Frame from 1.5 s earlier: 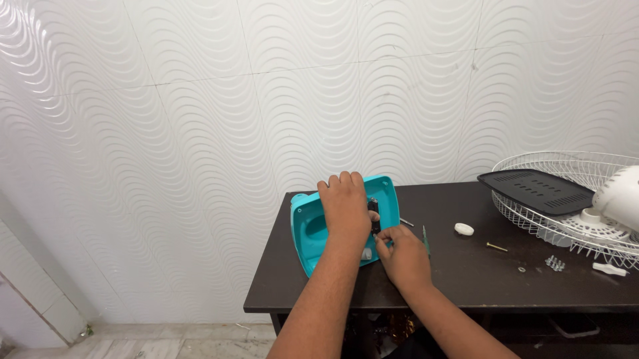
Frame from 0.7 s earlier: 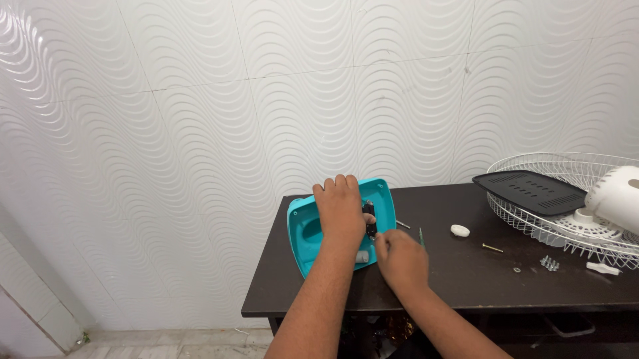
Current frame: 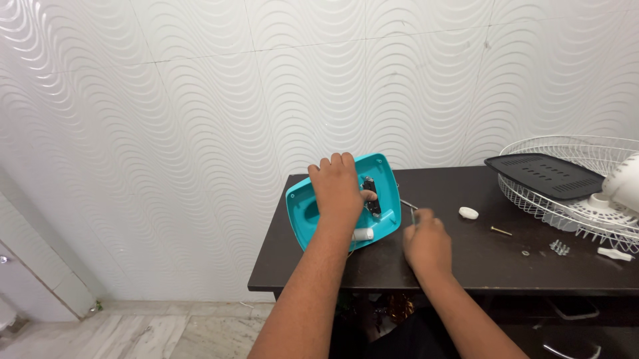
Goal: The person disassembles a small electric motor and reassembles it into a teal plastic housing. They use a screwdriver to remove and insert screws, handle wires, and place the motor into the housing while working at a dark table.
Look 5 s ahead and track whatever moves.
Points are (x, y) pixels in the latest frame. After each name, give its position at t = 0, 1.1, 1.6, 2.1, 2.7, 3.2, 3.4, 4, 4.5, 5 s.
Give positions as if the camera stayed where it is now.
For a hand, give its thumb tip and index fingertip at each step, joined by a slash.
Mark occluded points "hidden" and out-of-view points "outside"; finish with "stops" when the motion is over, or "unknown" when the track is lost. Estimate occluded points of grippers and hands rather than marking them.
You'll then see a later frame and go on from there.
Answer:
green-handled screwdriver: (414, 222) (396, 230) stops
right hand: (413, 225)/(418, 214) (393, 231)/(396, 228) (394, 229)/(397, 228) (393, 230)/(394, 228) (391, 228)/(395, 226) (392, 231)/(399, 227) (394, 233)/(399, 226) (387, 231)/(392, 227) (391, 228)/(400, 227) (400, 221)/(400, 231)

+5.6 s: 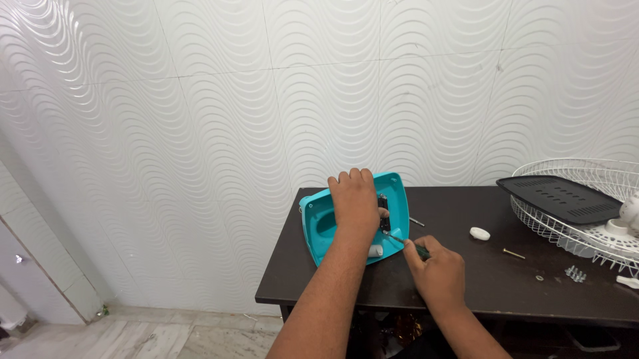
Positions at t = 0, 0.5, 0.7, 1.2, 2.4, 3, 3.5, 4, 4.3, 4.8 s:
teal plastic housing: (355, 220) (356, 220) (355, 219) (354, 220) (354, 221) (355, 222) (361, 237) stops
green-handled screwdriver: (412, 246) (410, 245) (409, 246) (406, 248) (407, 248) (407, 249) (408, 262) (410, 264) (411, 267) (421, 232)
left hand: (387, 217)/(362, 186) (387, 215)/(361, 186) (386, 214)/(361, 186) (386, 216)/(362, 186) (387, 218)/(363, 186) (385, 218)/(362, 185) (382, 229)/(360, 205) (381, 229)/(360, 205) (382, 230)/(361, 205) (387, 229)/(368, 202)
right hand: (408, 242)/(415, 251) (407, 249)/(413, 243) (405, 249)/(409, 243) (402, 247)/(408, 250) (402, 248)/(403, 245) (402, 245)/(402, 242) (408, 269)/(406, 258) (414, 262)/(400, 265) (418, 260)/(403, 264) (416, 232)/(420, 228)

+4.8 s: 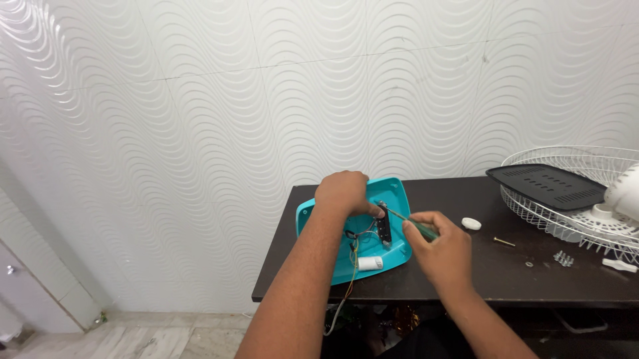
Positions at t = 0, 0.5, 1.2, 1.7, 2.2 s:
green-handled screwdriver: (413, 223) (413, 216) (412, 215) (412, 213) (416, 209)
right hand: (408, 223)/(412, 219) (405, 215)/(409, 212) (404, 213)/(410, 210) (404, 210)/(411, 210) (419, 193)/(421, 200)

